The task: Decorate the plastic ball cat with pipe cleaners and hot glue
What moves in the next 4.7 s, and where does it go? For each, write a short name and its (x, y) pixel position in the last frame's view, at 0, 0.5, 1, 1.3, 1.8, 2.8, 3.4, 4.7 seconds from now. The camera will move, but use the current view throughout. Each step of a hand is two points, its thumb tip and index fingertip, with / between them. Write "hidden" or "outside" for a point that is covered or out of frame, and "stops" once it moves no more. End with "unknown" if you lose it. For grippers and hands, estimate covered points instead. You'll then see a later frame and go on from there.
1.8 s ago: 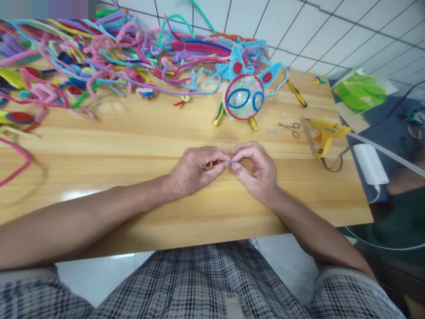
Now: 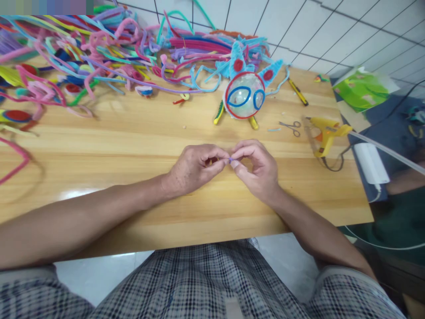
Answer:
left hand: (226, 161)/(228, 164) (226, 161)/(229, 163) (225, 160)/(229, 163) (226, 160)/(230, 163) (224, 161)/(228, 166) (232, 158)/(227, 160) (235, 155)/(226, 159) (239, 153)/(223, 161)
right hand: (231, 161)/(231, 161) (231, 162)/(231, 159) (233, 160)/(233, 158) (238, 153)/(235, 157) (230, 158)/(233, 162) (230, 155)/(231, 157) (226, 154)/(232, 162) (222, 156)/(233, 164)

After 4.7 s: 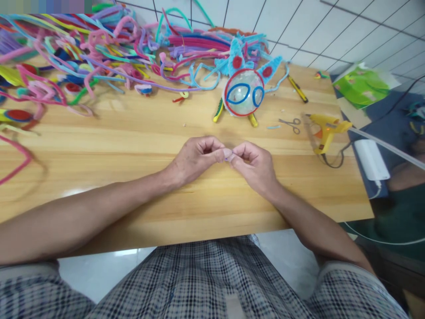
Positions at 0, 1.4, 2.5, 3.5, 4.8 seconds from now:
purple pipe cleaner coil: (230, 155) (228, 142) (231, 147) (232, 158) (232, 151)
left hand: (238, 150)/(223, 159) (237, 143)/(223, 148) (239, 146)/(226, 152) (240, 156)/(226, 162) (236, 153)/(225, 158)
right hand: (222, 154)/(233, 161) (231, 144)/(233, 146) (227, 147)/(235, 155) (230, 157)/(237, 163) (225, 152)/(237, 159)

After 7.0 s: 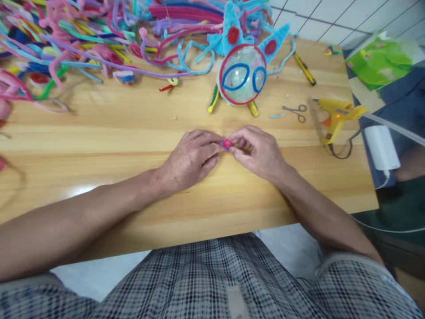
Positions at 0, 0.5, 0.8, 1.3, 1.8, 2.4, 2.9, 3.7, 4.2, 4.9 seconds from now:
pink pipe cleaner coil: (228, 144) (227, 143) (226, 144) (228, 143) (231, 145) (230, 145) (230, 152) (223, 144) (226, 142) (211, 126)
yellow hot glue gun: (339, 112) (339, 112) (339, 112) (339, 112) (339, 112) (339, 112) (339, 112) (339, 112) (338, 113) (288, 138)
left hand: (219, 155)/(227, 151) (219, 151)/(225, 151) (218, 152)/(226, 150) (217, 146)/(222, 147) (215, 147)/(218, 146) (214, 148)/(221, 145) (227, 149)/(227, 148) (223, 145)/(217, 147) (222, 145)/(214, 146) (217, 129)/(210, 135)
right hand: (232, 150)/(226, 146) (231, 147)/(223, 145) (230, 147)/(223, 145) (231, 147)/(227, 146) (227, 147)/(222, 139) (228, 146)/(226, 144) (231, 149)/(229, 152) (270, 138)/(273, 137) (318, 126)/(330, 121) (267, 150)/(269, 143)

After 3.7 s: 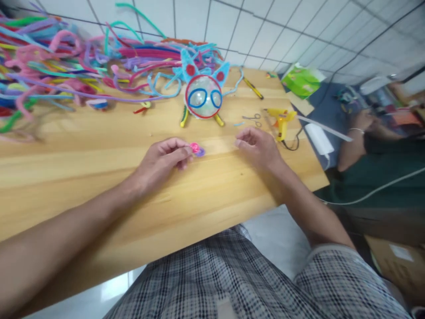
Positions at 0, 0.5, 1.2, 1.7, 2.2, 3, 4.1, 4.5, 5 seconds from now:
pink pipe cleaner coil: (195, 148) (196, 148) (189, 137) (191, 139) (192, 140) stops
yellow hot glue gun: (282, 117) (285, 118) (245, 138) (229, 149) stops
left hand: (198, 151)/(193, 154) (197, 151)/(191, 154) (191, 139)/(186, 144) (197, 139)/(191, 146) (198, 140)/(192, 147) stops
right hand: (237, 142)/(240, 140) (274, 129)/(281, 124) (234, 151)/(234, 145) (225, 158)/(219, 150) stops

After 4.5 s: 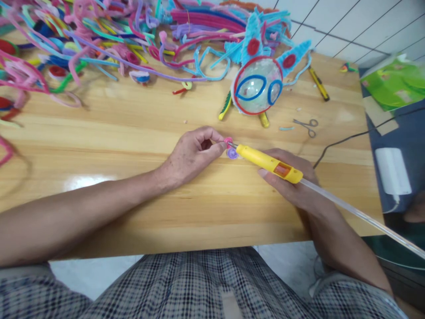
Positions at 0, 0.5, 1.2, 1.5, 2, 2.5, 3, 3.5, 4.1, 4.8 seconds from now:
right hand: (259, 170)/(256, 161) (260, 169)/(256, 160) (260, 170)/(257, 161) (260, 170)/(258, 163) (261, 170)/(262, 167) (261, 169)/(263, 167) (260, 169)/(263, 168) (261, 170)/(264, 168) stops

